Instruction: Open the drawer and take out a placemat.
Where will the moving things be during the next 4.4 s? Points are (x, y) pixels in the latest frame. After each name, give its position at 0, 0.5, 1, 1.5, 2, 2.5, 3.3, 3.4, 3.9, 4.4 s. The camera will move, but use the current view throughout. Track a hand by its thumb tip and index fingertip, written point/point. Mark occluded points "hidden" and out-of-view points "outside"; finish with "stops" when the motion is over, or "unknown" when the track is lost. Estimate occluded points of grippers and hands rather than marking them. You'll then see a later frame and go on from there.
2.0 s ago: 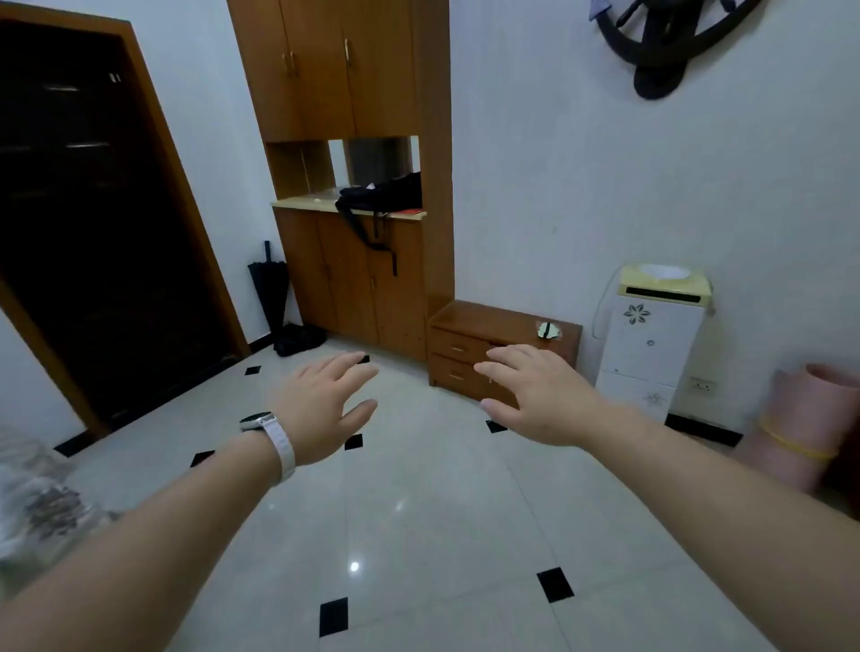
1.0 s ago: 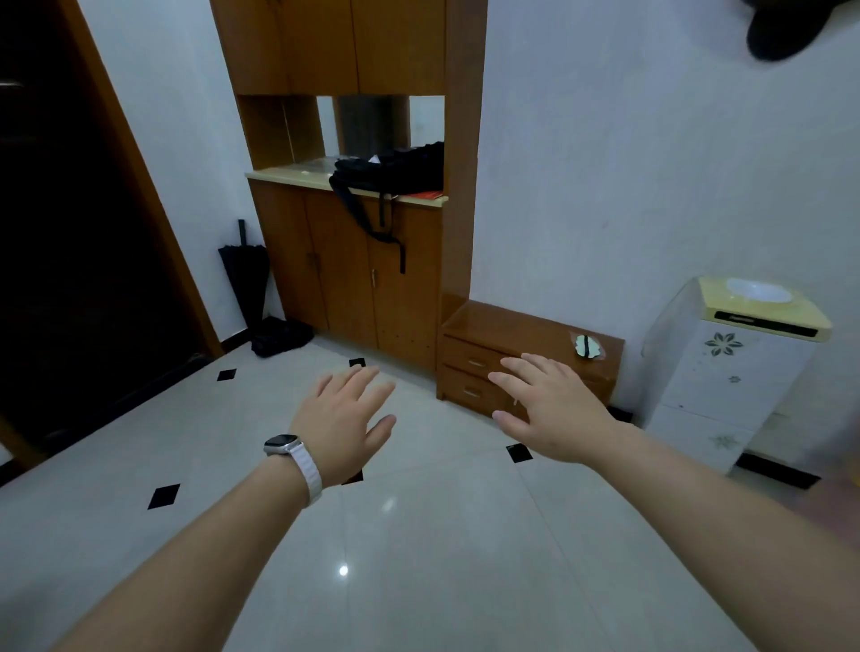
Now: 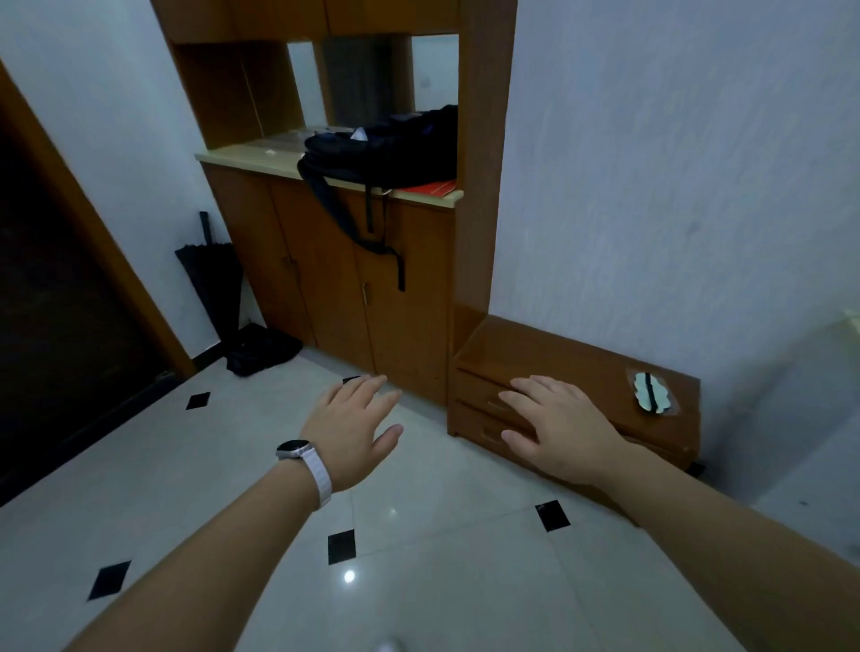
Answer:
wooden drawer with metal handle: (480, 394) (480, 394) (480, 394) (480, 394) (480, 394) (501, 396) (494, 414) (493, 418) (487, 434) (485, 433)
left hand: (398, 426)/(393, 399) (386, 335)/(390, 324) (413, 314)/(413, 313) (447, 321)/(450, 323) (475, 368)/(483, 356) (481, 376)/(491, 358) (479, 382)/(490, 360) stops
right hand: (503, 428)/(499, 389) (456, 340)/(465, 319) (470, 326)/(477, 317) (478, 345)/(487, 343) (481, 395)/(490, 390) (480, 405)/(489, 396) (470, 426)/(480, 419) (468, 433)/(477, 424) (461, 446)/(472, 437) (458, 447)/(469, 441)

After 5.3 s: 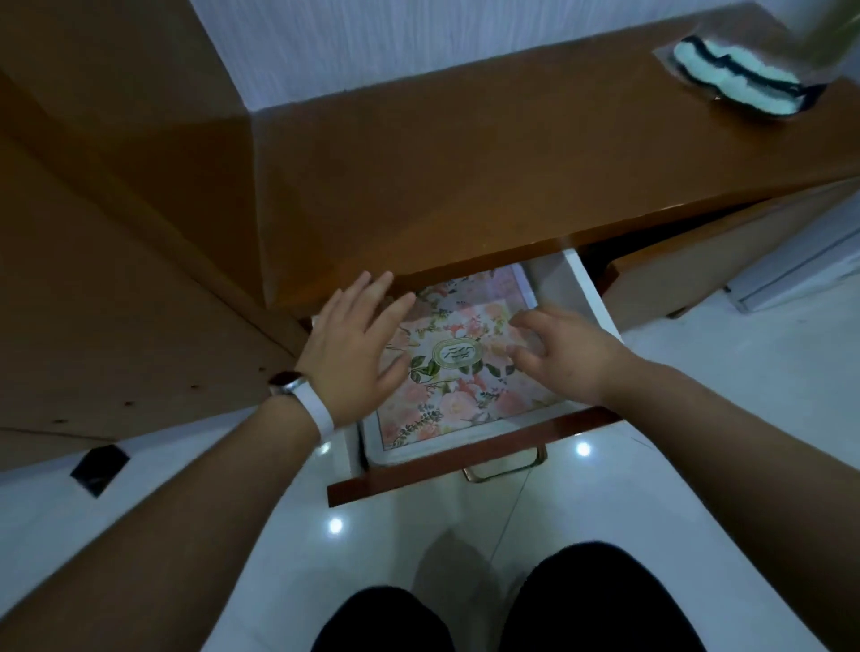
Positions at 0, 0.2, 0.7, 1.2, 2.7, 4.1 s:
pink floral placemat: (454, 356) (454, 356) (457, 357) (457, 361) (454, 370) (431, 382)
left hand: (407, 352)/(405, 297) (419, 370)/(406, 324) (430, 378)/(399, 352) (429, 392)/(388, 363) (423, 378)/(375, 404) (361, 382)/(348, 383)
right hand: (508, 343)/(511, 311) (530, 348)/(532, 316) (532, 366)/(539, 338) (511, 371)/(529, 349) (508, 376)/(529, 339) (508, 378)/(525, 362)

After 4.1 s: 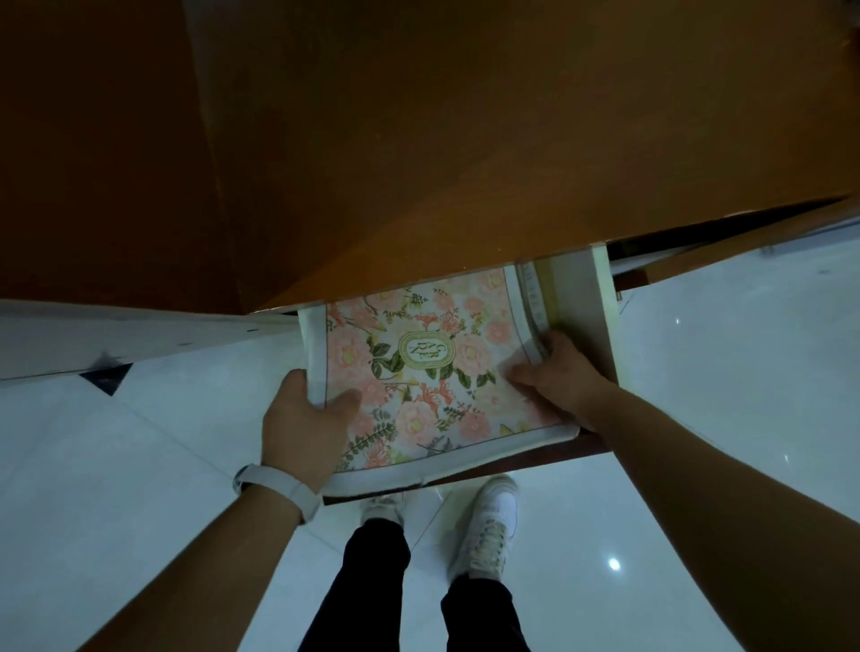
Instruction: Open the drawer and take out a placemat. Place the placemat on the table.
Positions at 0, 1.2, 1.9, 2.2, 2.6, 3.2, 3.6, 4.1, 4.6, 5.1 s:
pink floral placemat: (426, 355) (443, 349) (493, 426) (567, 539) hidden hidden hidden hidden hidden hidden
left hand: (354, 388)/(341, 388) (341, 370)/(337, 369) (351, 454)/(351, 458) (345, 568)/(344, 577) unknown
right hand: (505, 370)/(525, 344) (539, 367)/(546, 348) (624, 430)/(625, 402) (769, 578)/(764, 545) unknown

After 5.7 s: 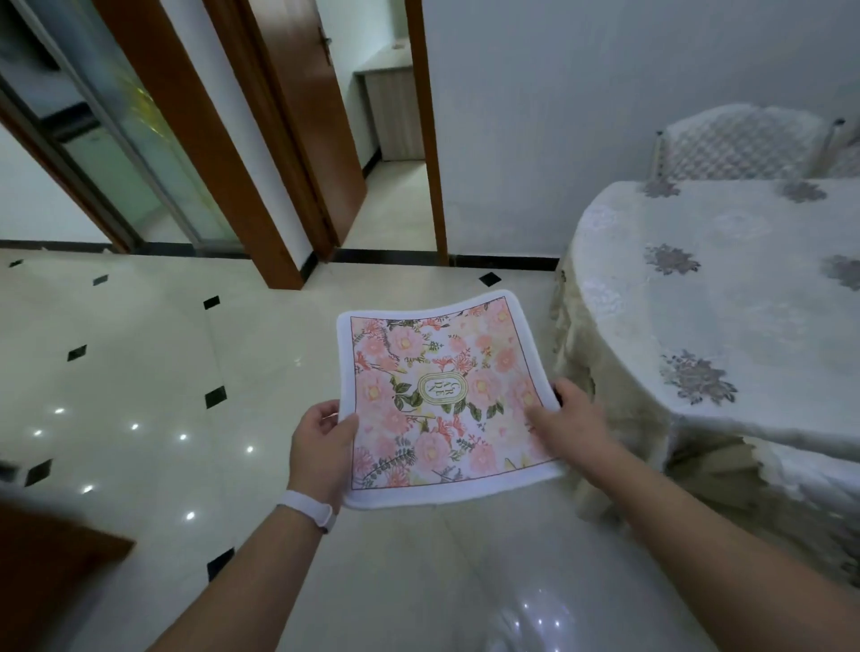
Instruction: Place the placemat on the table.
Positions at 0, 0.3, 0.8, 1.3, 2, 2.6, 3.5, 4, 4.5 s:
pink floral placemat: (442, 391) (508, 324) (543, 249) (597, 216) (676, 207) (695, 225) (675, 253) stops
left hand: (352, 419)/(346, 408) (427, 333)/(423, 325) (485, 244)/(485, 235) (542, 209)/(543, 201) (630, 187)/(633, 182) (671, 196)/(677, 190) (651, 218)/(661, 217) (657, 227)/(683, 218) (660, 224)/(689, 223)
right hand: (530, 404)/(530, 398) (590, 345)/(590, 336) (599, 274)/(601, 275) (641, 237)/(642, 234) (706, 236)/(705, 239) (692, 246)/(684, 251) (660, 271)/(667, 286) (658, 267)/(673, 280) (660, 266)/(682, 285)

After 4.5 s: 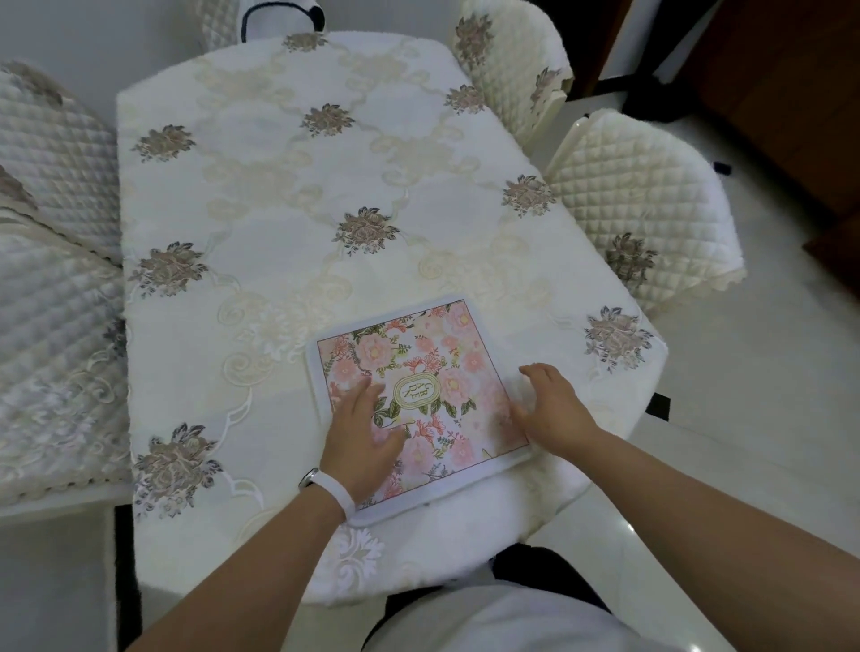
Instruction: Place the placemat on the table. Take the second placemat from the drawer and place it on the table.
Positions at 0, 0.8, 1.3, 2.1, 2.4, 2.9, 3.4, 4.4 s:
left hand: (402, 425)/(383, 383) (737, 416)/(719, 379) outside outside outside outside outside outside
right hand: (510, 401)/(522, 369) (828, 432)/(827, 401) outside outside outside outside outside outside

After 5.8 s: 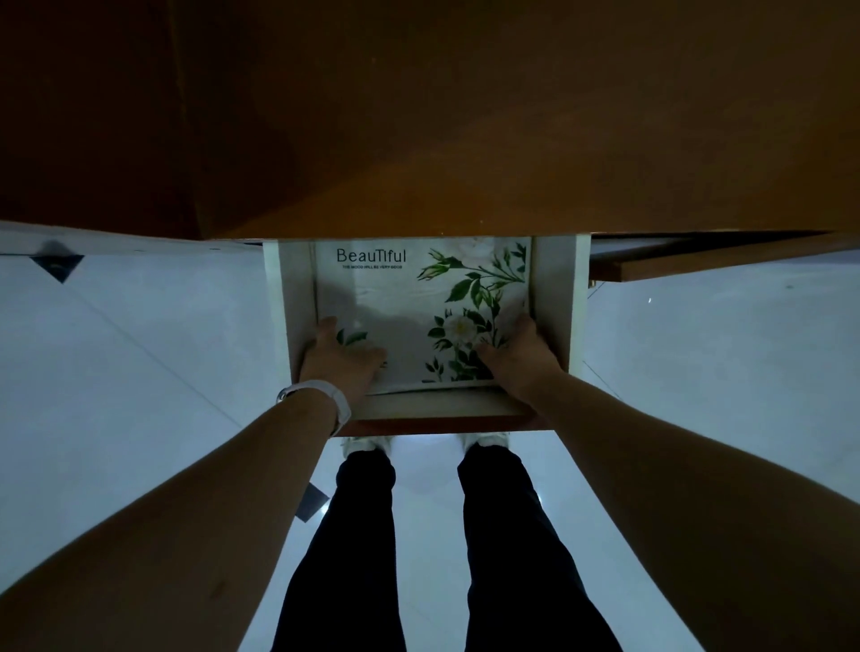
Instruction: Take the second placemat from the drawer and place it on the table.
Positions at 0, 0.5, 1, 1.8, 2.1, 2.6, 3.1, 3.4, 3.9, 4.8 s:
white "Beautiful" placemat with green leaves: (419, 309) (421, 311) (438, 319) (505, 409) (517, 405) (518, 424) (530, 624) outside hidden hidden
left hand: (379, 348)/(335, 314) (384, 349)/(344, 317) (367, 358)/(345, 332) (394, 443)/(365, 417) (433, 426)/(396, 404) (424, 459)/(397, 431) (352, 610)/(326, 563) outside unknown
right hand: (474, 344)/(515, 319) (480, 328)/(513, 313) (517, 340)/(525, 318) (622, 440)/(621, 412) (633, 438)/(637, 412) (634, 469)/(635, 426) outside unknown

